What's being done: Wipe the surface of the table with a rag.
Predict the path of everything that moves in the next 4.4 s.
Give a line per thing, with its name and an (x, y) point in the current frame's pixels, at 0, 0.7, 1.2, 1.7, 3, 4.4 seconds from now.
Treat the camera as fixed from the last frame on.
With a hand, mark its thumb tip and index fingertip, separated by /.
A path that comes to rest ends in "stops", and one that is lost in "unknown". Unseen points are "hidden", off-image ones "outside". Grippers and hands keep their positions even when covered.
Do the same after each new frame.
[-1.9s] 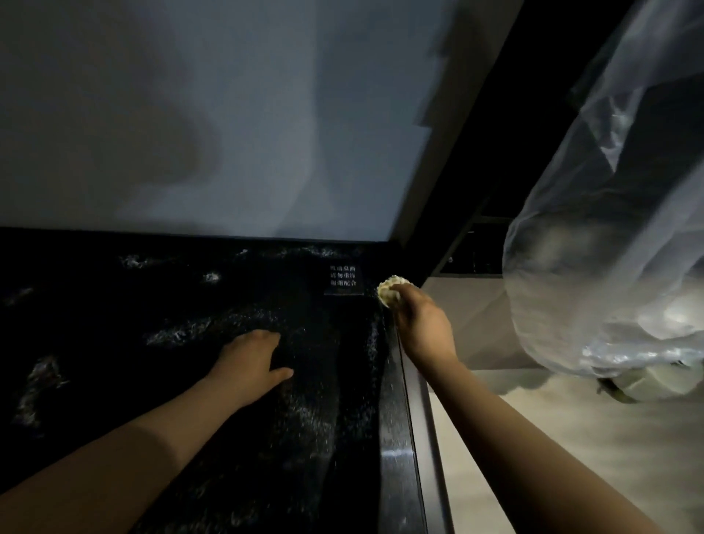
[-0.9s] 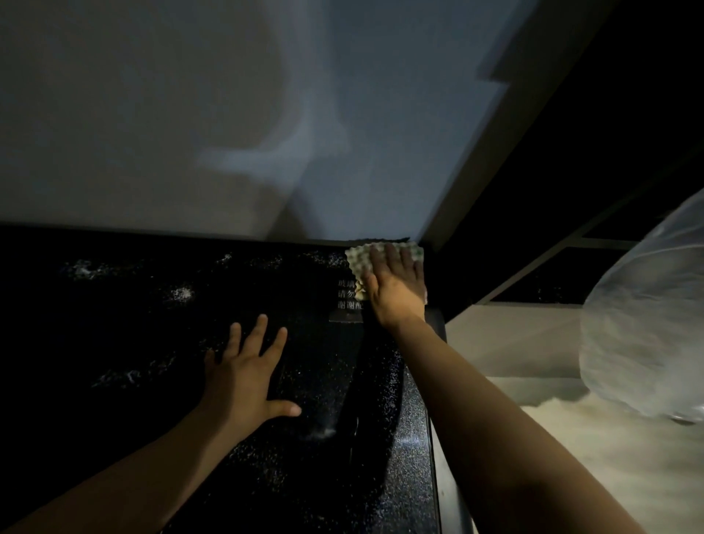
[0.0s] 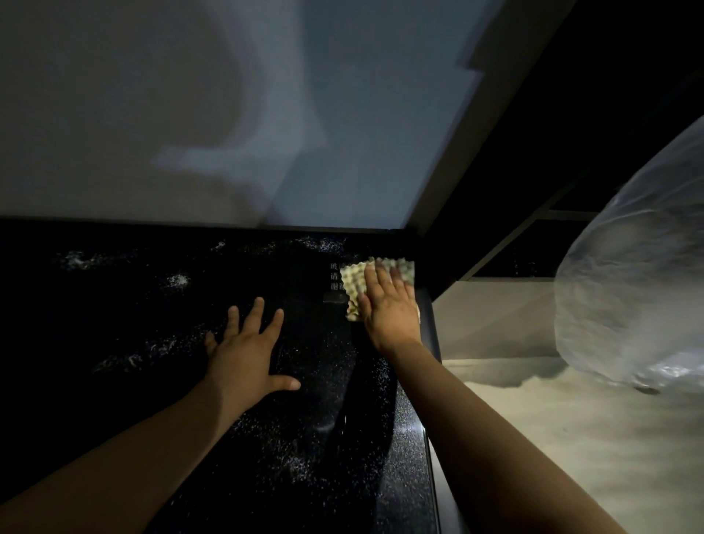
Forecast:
yellow checkered rag: (377, 286) (382, 290) (380, 250) (388, 306) (396, 471) outside
left hand: (301, 380)/(280, 305) (302, 381)/(280, 305) (303, 379)/(280, 304) (302, 380)/(280, 305) outside/(268, 411) outside/(263, 530)
right hand: (363, 290)/(371, 261) (394, 298)/(388, 277) (370, 256)/(372, 233) (376, 313)/(377, 284) (380, 492)/(388, 434) outside

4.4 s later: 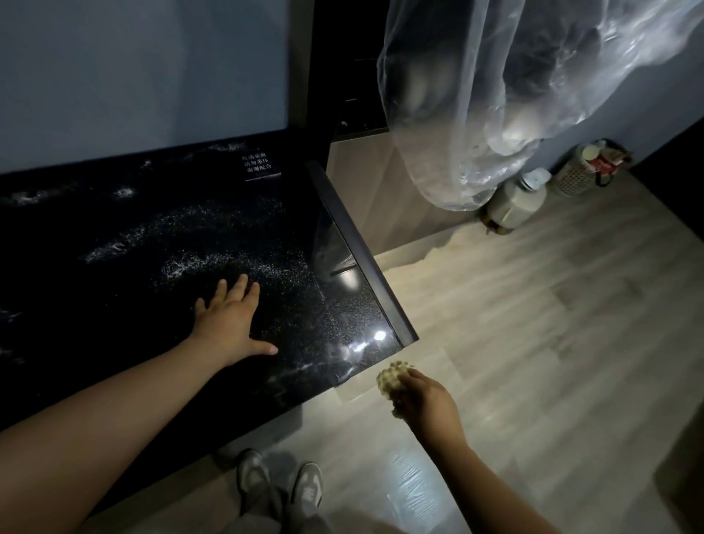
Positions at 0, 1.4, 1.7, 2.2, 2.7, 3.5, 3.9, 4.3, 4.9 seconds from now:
yellow checkered rag: (395, 384) (252, 148) (248, 131) (230, 146) (245, 162) (255, 164) (243, 158) (257, 172) (276, 159)
left hand: (280, 347)/(256, 278) (189, 228)/(165, 197) (200, 221)/(160, 174) (203, 233)/(165, 182) stops
right hand: (404, 405)/(390, 399) (260, 154)/(256, 145) (255, 133)/(248, 128) (230, 143)/(235, 129) (244, 165)/(250, 148) (260, 174)/(262, 170) (241, 163)/(239, 160) (259, 173)/(263, 171) (269, 167)/(277, 150)

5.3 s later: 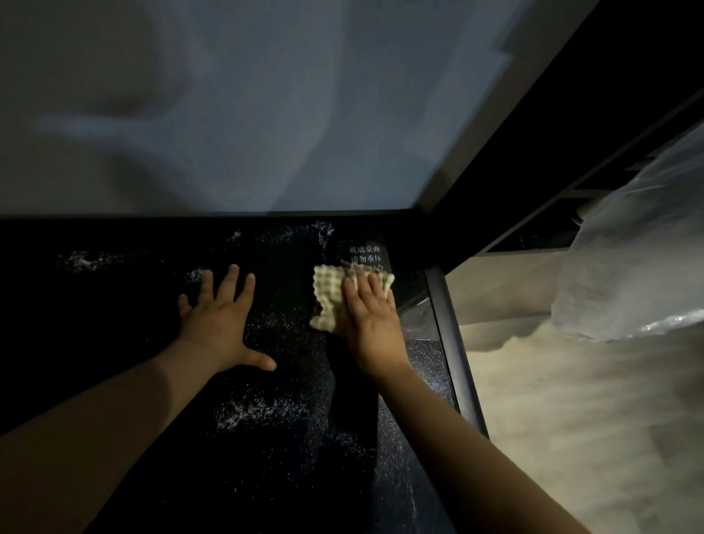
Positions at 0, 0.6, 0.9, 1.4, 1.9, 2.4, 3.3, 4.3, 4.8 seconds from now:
yellow checkered rag: (348, 295) (357, 332) (363, 367) (377, 456) (393, 533) outside (400, 527) (330, 219) (323, 223)
left hand: (279, 368)/(252, 272) (278, 365)/(252, 277) (285, 407)/(269, 319) outside/(286, 404) outside/(263, 403) outside/(269, 475) (216, 509)/(200, 399) (248, 363)/(216, 279) (245, 375)/(218, 284)
right hand: (342, 310)/(350, 276) (351, 353)/(358, 313) (356, 388)/(364, 346) (364, 483)/(380, 427) outside/(394, 505) outside outside/(406, 521) (336, 218)/(349, 214) (325, 236)/(318, 214)

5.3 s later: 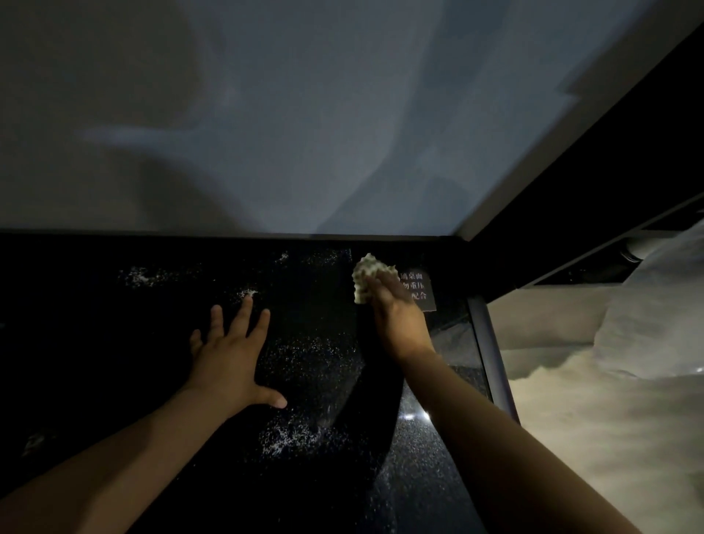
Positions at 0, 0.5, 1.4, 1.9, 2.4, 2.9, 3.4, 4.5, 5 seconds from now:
yellow checkered rag: (374, 279) (378, 314) (375, 263) (371, 327) (370, 407) (370, 485) outside outside outside
left hand: (290, 401)/(266, 306) (289, 402)/(266, 307) (290, 400)/(266, 305) (289, 402)/(266, 305) (280, 475)/(262, 362) outside/(237, 408) outside/(231, 438) outside outside/(216, 528)
right hand: (374, 300)/(369, 275) (397, 329)/(389, 306) (380, 284)/(375, 261) (372, 353)/(368, 327) (372, 428)/(367, 410) (371, 515)/(367, 491) outside outside outside

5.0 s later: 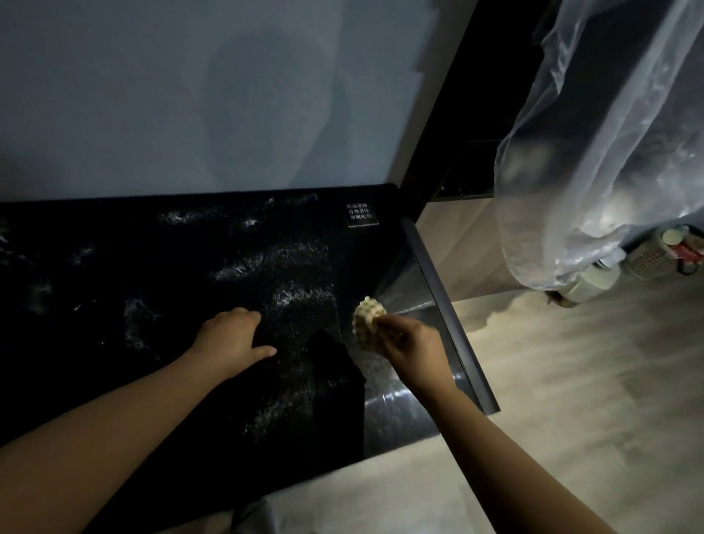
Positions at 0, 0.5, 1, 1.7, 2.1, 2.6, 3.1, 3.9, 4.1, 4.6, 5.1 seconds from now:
yellow checkered rag: (368, 323) (328, 249) (311, 186) (301, 196) (303, 212) (306, 228) (310, 249) (316, 295) (319, 310) (321, 339) (327, 382)
left hand: (279, 346)/(259, 315) (250, 292)/(234, 266) (270, 267)/(242, 224) (269, 280)/(241, 230) (269, 281)/(242, 230) (269, 281)/(242, 231) (269, 281)/(242, 231) (257, 353)/(228, 287) (256, 355)/(229, 287) (255, 355)/(230, 286) (256, 443)/(237, 353)
right hand: (379, 335)/(376, 319) (338, 253)/(338, 241) (321, 188)/(318, 180) (305, 206)/(300, 196) (303, 221)/(303, 213) (305, 236)/(304, 228) (310, 259)/(308, 250) (316, 307)/(314, 295) (318, 322)/(315, 308) (320, 350)/(317, 340) (325, 394)/(321, 381)

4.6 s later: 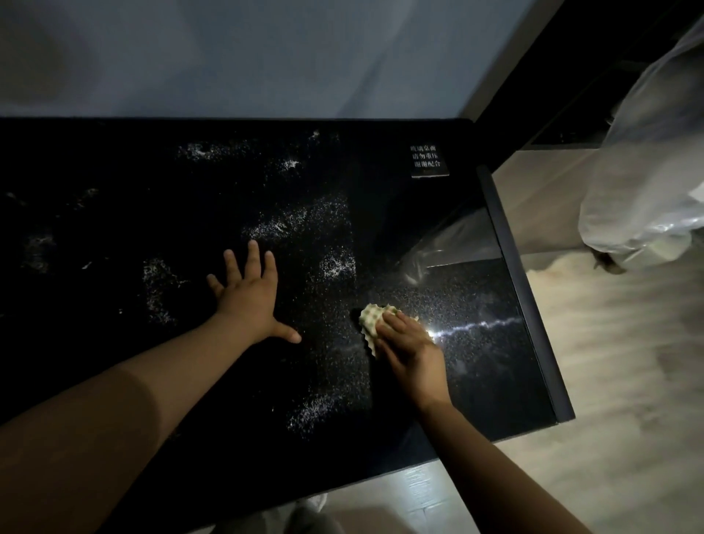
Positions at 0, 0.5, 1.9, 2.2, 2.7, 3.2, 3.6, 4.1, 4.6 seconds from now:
yellow checkered rag: (378, 326) (386, 379) (415, 445) (375, 350) (304, 221) (333, 142) (318, 114) (318, 124) (320, 157)
left hand: (301, 340)/(269, 250) (306, 448)/(280, 338) (290, 452)/(261, 385) (245, 394)/(217, 329) (184, 284)/(170, 231) (245, 246)/(222, 183) (252, 265)/(227, 183) stops
right hand: (378, 340)/(373, 325) (384, 395)/(377, 375) (430, 461)/(423, 439) (388, 372)/(384, 349) (321, 233)/(325, 206) (349, 145)/(346, 128) (333, 116)/(330, 104) (320, 142)/(316, 129) (319, 174)/(316, 161)

